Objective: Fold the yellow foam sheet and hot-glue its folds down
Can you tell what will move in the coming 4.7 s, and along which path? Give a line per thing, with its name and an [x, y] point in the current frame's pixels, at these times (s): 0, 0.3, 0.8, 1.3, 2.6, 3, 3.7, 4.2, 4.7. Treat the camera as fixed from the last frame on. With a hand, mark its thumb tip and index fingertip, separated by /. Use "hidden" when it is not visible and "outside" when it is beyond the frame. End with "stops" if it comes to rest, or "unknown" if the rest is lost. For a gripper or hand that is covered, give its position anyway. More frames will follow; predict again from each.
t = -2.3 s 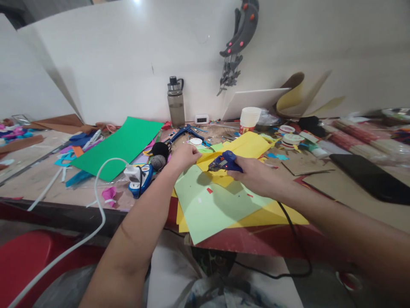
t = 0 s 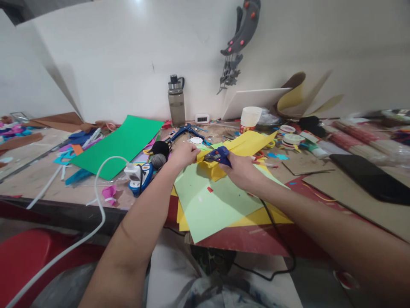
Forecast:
blue hot glue gun: [218, 156] [213, 158] [218, 156] [225, 161] [223, 162] [224, 158] [224, 159] [222, 163] [217, 161]
right hand: [221, 163]/[222, 161] [218, 165]/[219, 162] [219, 163]/[220, 162] [229, 168]/[231, 167] [225, 169]/[226, 169] [226, 167]/[226, 166] [226, 168]/[225, 167] [225, 171]/[225, 170] [220, 169]/[220, 166]

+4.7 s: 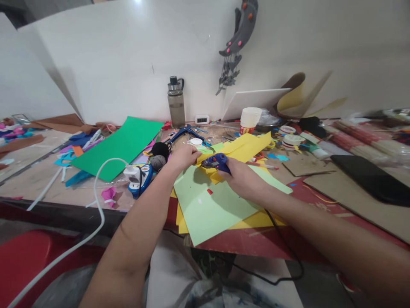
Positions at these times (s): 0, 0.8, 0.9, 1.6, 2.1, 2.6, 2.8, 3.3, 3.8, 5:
blue hot glue gun: [217, 162] [224, 161] [223, 162] [222, 163] [216, 160] [238, 161] [241, 162] [246, 160] [248, 160] [254, 158]
left hand: [200, 153]/[196, 162] [200, 153]/[195, 163] [200, 153]/[196, 162] [200, 153]/[196, 163] [200, 153]/[196, 162] [205, 156]/[199, 165] [203, 161]/[201, 166] [204, 163]/[210, 163] [201, 165]/[208, 170] [206, 169]/[206, 171]
right hand: [220, 170]/[220, 167] [227, 168]/[228, 170] [227, 170]/[228, 172] [224, 170]/[225, 171] [220, 168]/[220, 167] [236, 171]/[235, 172] [239, 171]/[240, 174] [241, 171]/[248, 176] [243, 171]/[249, 175] [247, 168]/[252, 172]

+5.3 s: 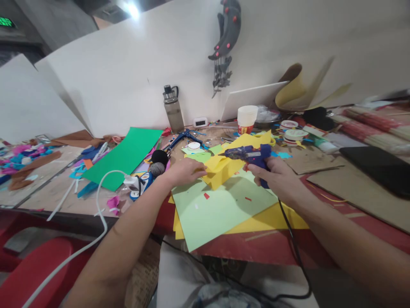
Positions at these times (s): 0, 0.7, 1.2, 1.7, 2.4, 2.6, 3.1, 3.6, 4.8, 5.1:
blue hot glue gun: [254, 155] [283, 149] [293, 164] [242, 175] stops
folded yellow foam sheet: [231, 160] [233, 158] [234, 159] [231, 158] [223, 168] [221, 170] [217, 174] [223, 175] stops
left hand: [206, 172]/[206, 172] [213, 175]/[218, 160] [215, 172]/[215, 163] [214, 170]/[213, 163] [204, 176]/[201, 166] [198, 173]/[196, 169] [184, 169]/[189, 171] [192, 188]/[193, 188] [195, 196]/[193, 192] [195, 195]/[193, 192]
right hand: [246, 164]/[252, 169] [275, 162]/[279, 164] [282, 165]/[290, 173] [277, 151]/[285, 155] [211, 171]/[202, 168] [206, 171]/[203, 172] [195, 184]/[193, 182] [193, 170]/[193, 170] [195, 157]/[193, 160] [194, 154]/[193, 157]

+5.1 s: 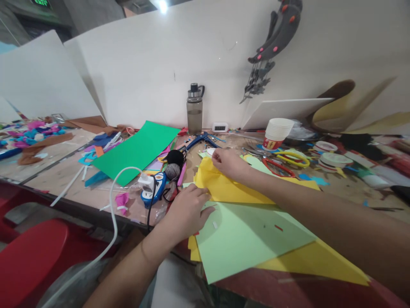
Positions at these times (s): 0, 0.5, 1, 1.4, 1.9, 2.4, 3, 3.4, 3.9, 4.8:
left hand: [214, 207]/[211, 202] [216, 207]/[214, 201] [215, 189]/[215, 176] [214, 197]/[213, 182] [202, 194]/[199, 177] [191, 181]/[198, 178] [187, 202]/[189, 194] [184, 204]/[190, 197] stops
right hand: [215, 159]/[213, 162] [211, 167]/[209, 172] [223, 181]/[219, 183] [223, 203]/[216, 187] [224, 210]/[216, 189] [216, 194]/[218, 192] [197, 193]/[193, 189] [197, 195]/[192, 195] [196, 199]/[195, 205] [195, 195]/[196, 198]

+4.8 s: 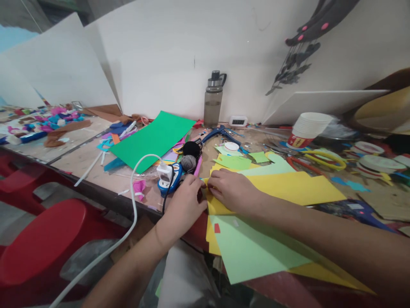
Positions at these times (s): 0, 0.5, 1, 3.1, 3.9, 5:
blue hot glue gun: [354, 210] [354, 210] [354, 210] outside outside outside
folded yellow foam sheet: [269, 192] [265, 188] [265, 189] [275, 157] [269, 180] [267, 190]
left hand: [201, 198]/[206, 190] [199, 198]/[204, 192] [200, 197]/[202, 187] [251, 134]/[239, 140] [235, 163]/[230, 161] [244, 170]/[240, 170]
right hand: [211, 187]/[212, 190] [209, 190]/[209, 191] [204, 188]/[206, 190] outside [265, 170]/[256, 158] [261, 190]/[247, 171]

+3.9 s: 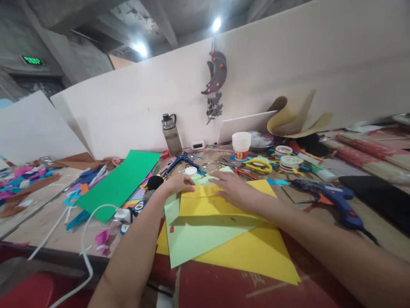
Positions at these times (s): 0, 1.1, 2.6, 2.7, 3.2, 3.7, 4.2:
folded yellow foam sheet: [224, 199] [222, 210] [219, 211] [219, 209] [220, 213] [219, 205] [227, 210]
left hand: [195, 190]/[194, 188] [202, 195]/[200, 196] [201, 204]/[192, 197] [197, 204]/[189, 197] [204, 195]/[202, 194] [193, 201]/[188, 198] [207, 196]/[207, 189]
right hand: [217, 192]/[210, 182] [215, 212]/[205, 195] [214, 215]/[203, 200] [216, 211]/[206, 201] [212, 214]/[203, 199] [237, 176]/[249, 187] [243, 187]/[245, 186]

